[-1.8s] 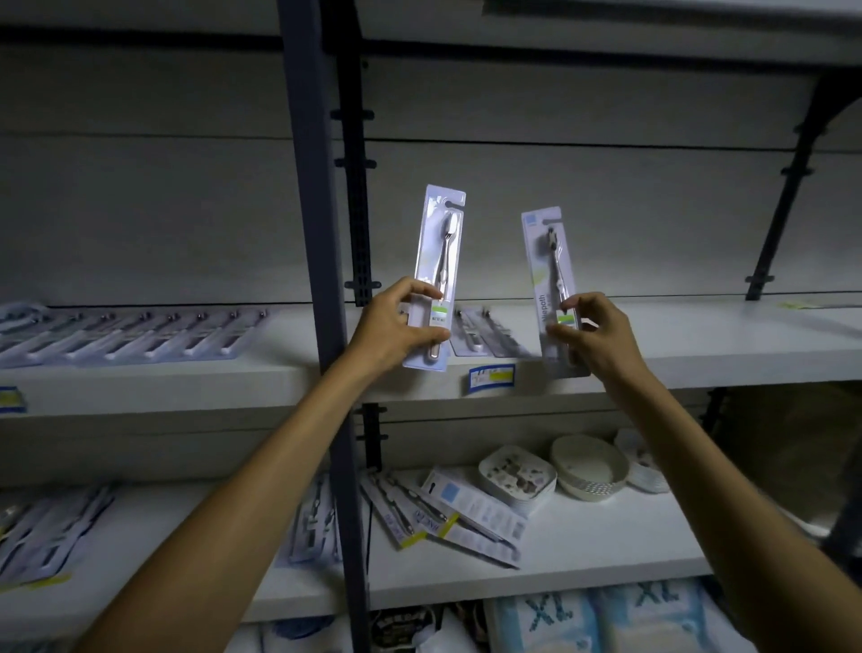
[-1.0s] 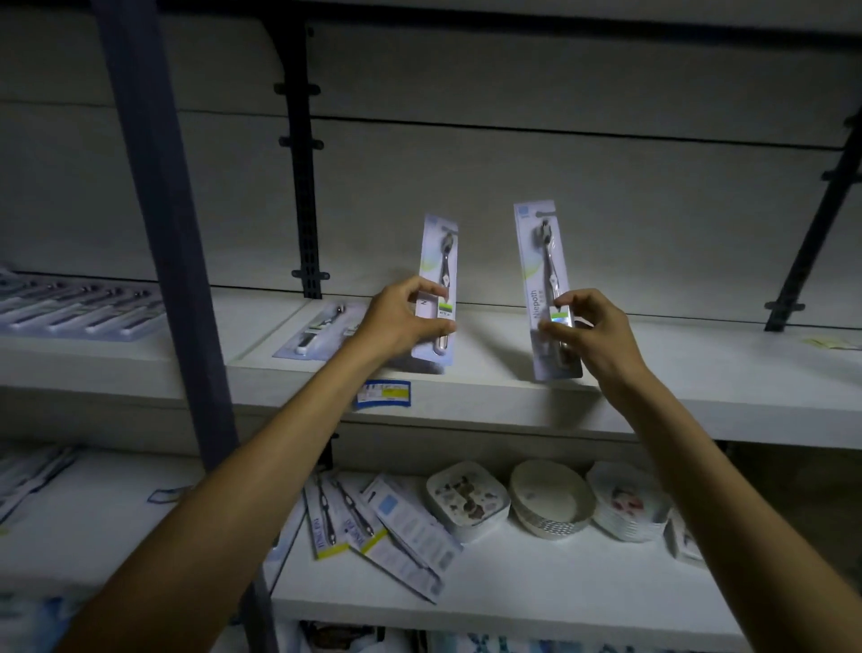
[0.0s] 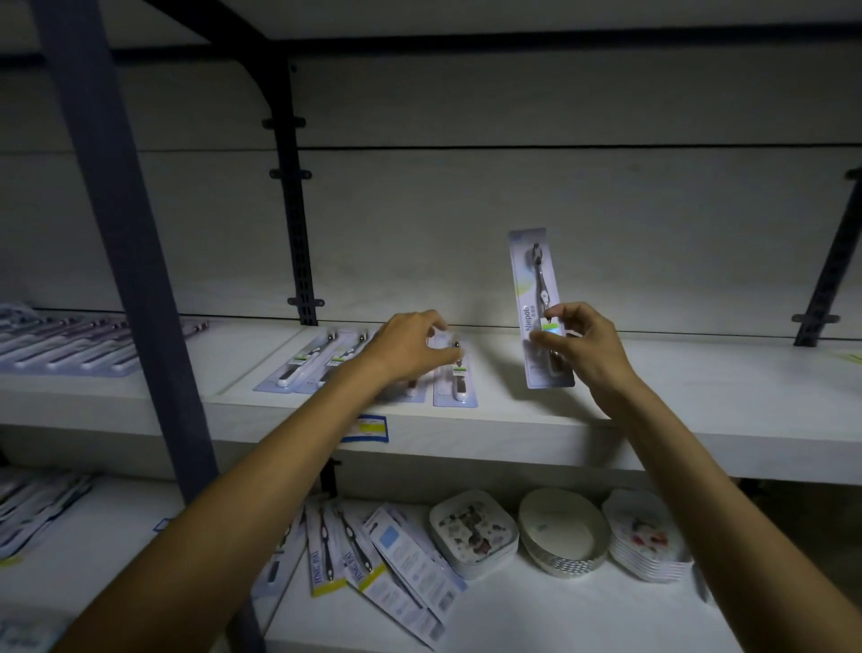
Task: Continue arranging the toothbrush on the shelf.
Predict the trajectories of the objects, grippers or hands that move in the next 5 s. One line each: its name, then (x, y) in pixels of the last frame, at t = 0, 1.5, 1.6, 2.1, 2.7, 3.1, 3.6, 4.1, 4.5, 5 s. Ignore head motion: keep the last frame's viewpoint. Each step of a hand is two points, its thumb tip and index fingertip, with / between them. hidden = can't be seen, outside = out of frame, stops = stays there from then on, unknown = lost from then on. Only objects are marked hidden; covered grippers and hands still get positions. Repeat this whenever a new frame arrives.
toothbrush in lavender pack: (540, 308) (493, 366) (493, 366) (493, 366) (493, 366) (493, 366) (493, 366) hidden hidden hidden
left hand: (462, 350)/(445, 326) (361, 379)/(361, 351) (359, 386)/(359, 357) (316, 433)/(319, 390) (98, 470)/(122, 431) outside/(27, 432) outside outside outside outside
right hand: (533, 332)/(547, 316) (464, 377)/(470, 344) (458, 382)/(468, 349) (427, 424)/(439, 381) (214, 451)/(241, 399) (52, 466)/(98, 417) (9, 425)/(45, 388) outside outside outside

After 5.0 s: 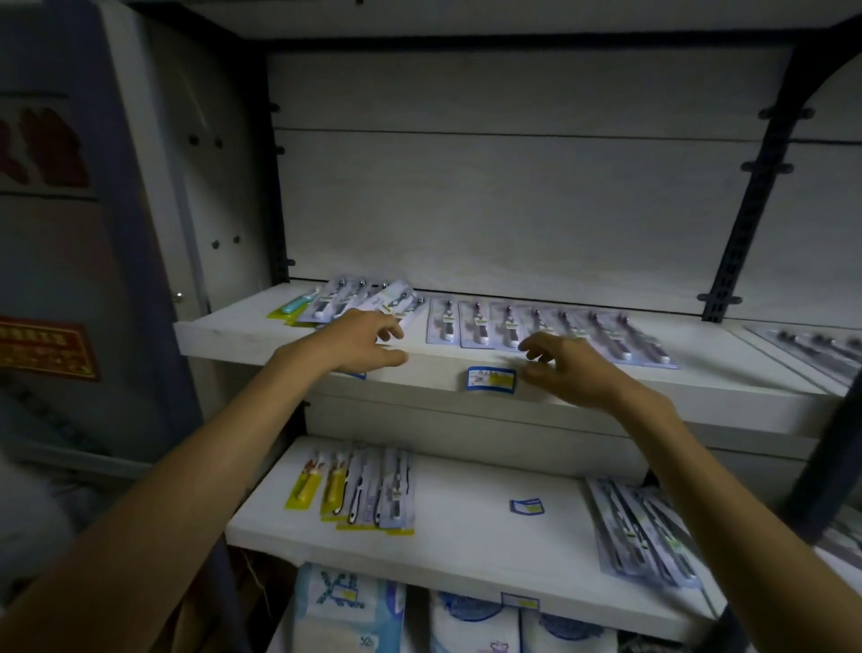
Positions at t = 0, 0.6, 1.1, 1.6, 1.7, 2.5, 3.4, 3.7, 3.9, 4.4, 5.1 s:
toothbrush in lavender pack: (385, 302) (385, 302) (387, 295) (377, 282) (381, 270) (354, 249) (421, 256) (504, 263) (547, 280) (622, 316) outside
toothbrush in lavender pack: (446, 322) (446, 322) (446, 322) (446, 322) (446, 322) (434, 305) (515, 270) (612, 281) (662, 304) (741, 338) outside
left hand: (405, 355)/(402, 336) (387, 323)/(380, 307) (379, 317)/(385, 308) (369, 298)/(375, 276) (372, 297)/(377, 269) (355, 290)/(351, 260) (416, 305)/(416, 276) (506, 320)/(503, 288) (551, 338)/(550, 305) (623, 390)/(624, 352) outside
right hand: (521, 368)/(519, 345) (459, 325)/(464, 305) (478, 317)/(484, 300) (472, 312)/(476, 297) (463, 312)/(468, 297) (430, 307)/(450, 309) (503, 304)/(520, 285) (598, 321)/(620, 300) (651, 344)/(672, 324) (734, 390)/(755, 369) outside

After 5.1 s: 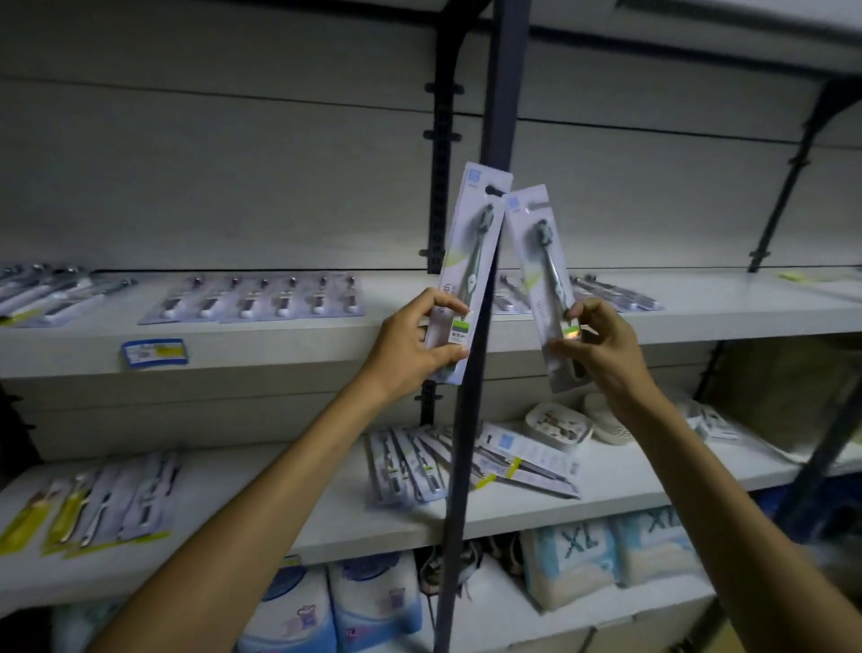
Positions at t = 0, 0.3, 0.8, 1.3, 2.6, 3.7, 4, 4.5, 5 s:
toothbrush in lavender pack: (467, 273) (568, 276) (594, 239) (619, 231) (666, 290) stops
toothbrush in lavender pack: (550, 287) (665, 292) (676, 261) (705, 249) (731, 264) (712, 281) (706, 286) stops
left hand: (469, 350)/(465, 314) (578, 342)/(578, 309) (601, 293)/(598, 264) (632, 270)/(626, 244) (680, 284)/(651, 270) (629, 293)/(603, 279) (594, 297)/(572, 282) (601, 312)/(583, 294) (557, 359)/(535, 340)
right hand: (547, 345)/(570, 322) (652, 344)/(677, 321) (667, 305)/(680, 285) (693, 272)/(703, 258) (723, 263)/(713, 263) (677, 290)/(665, 275) (652, 289)/(640, 273) (639, 310)/(631, 289) (594, 340)/(580, 317)

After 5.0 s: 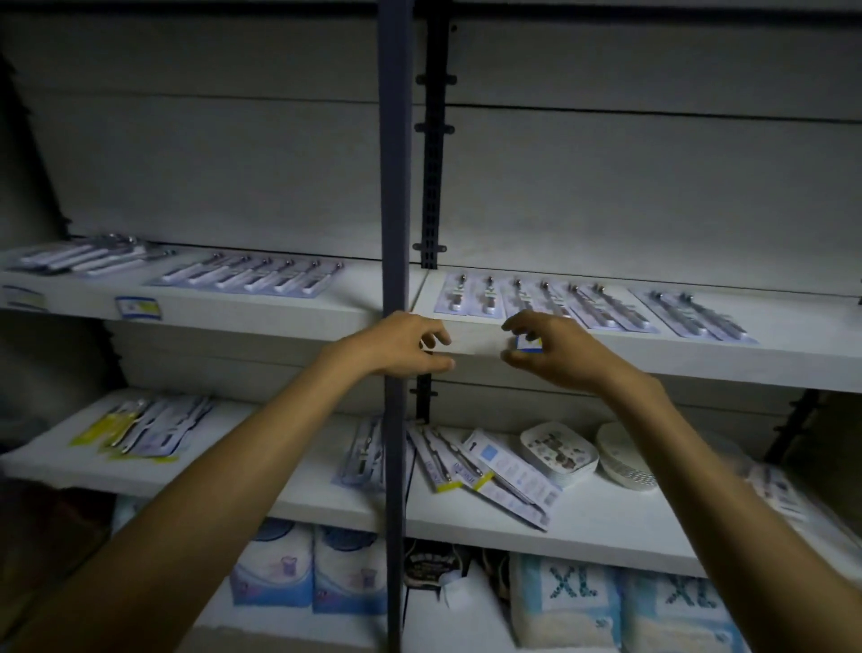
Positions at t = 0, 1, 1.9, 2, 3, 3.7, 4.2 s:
toothbrush in lavender pack: hidden (58, 249) (58, 249) (58, 249) (38, 241) (3, 212) (2, 212)
left hand: (454, 365)/(451, 343) (148, 296)/(160, 283) (27, 251)/(41, 241) (21, 250)/(34, 242) (34, 247)/(41, 239) (1, 246)/outside (3, 244)/outside
right hand: (503, 351)/(502, 325) (222, 290)/(233, 271) (89, 257)/(110, 243) (82, 257)/(101, 244) (87, 248)/(103, 237) (58, 254)/(91, 246) (71, 246)/(94, 238)

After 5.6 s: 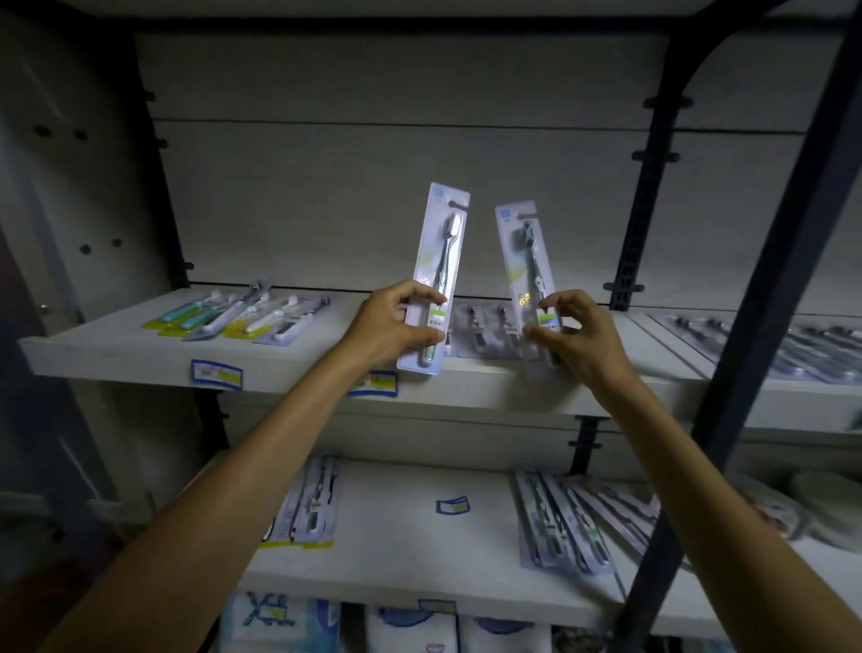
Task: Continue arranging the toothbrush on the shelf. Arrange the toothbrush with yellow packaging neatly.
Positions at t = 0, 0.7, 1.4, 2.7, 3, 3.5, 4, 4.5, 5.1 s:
toothbrush in lavender pack: (435, 279) (516, 314) outside outside outside outside outside stops
toothbrush in lavender pack: (531, 289) (621, 318) outside outside outside outside outside outside outside
left hand: (444, 335)/(443, 302) (520, 395)/(519, 356) outside outside outside outside outside outside outside
right hand: (527, 326)/(542, 306) (621, 373)/(644, 352) outside outside outside outside outside outside outside

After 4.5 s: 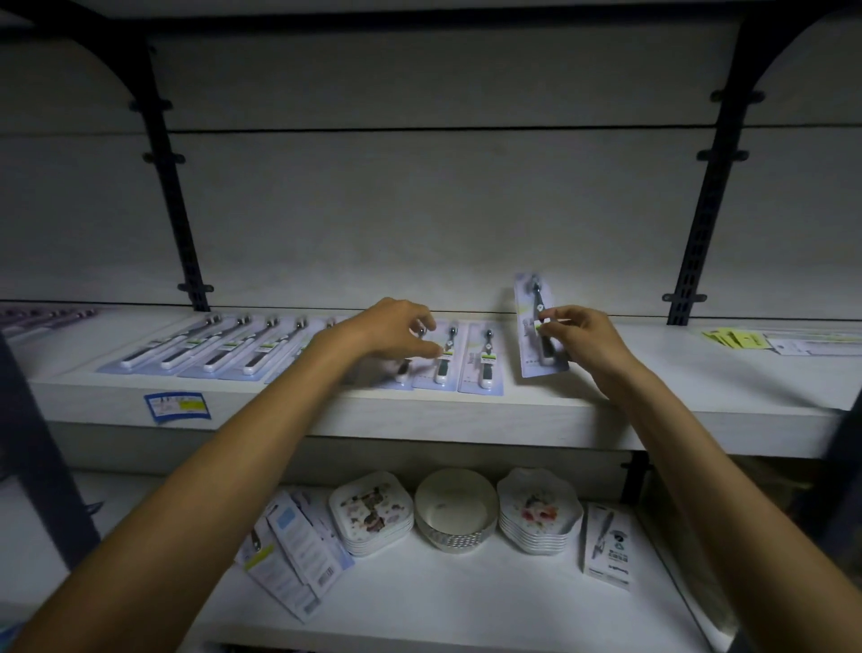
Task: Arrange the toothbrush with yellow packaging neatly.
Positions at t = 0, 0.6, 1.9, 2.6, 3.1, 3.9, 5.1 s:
toothbrush in lavender pack: (540, 324) (524, 359) (459, 369) (459, 369) hidden hidden hidden
left hand: (441, 351)/(433, 329) (395, 360)/(388, 337) (130, 403)/(160, 365) outside outside outside outside
right hand: (542, 325)/(537, 317) (519, 344)/(522, 326) (208, 414)/(240, 375) outside/(24, 425) outside outside outside

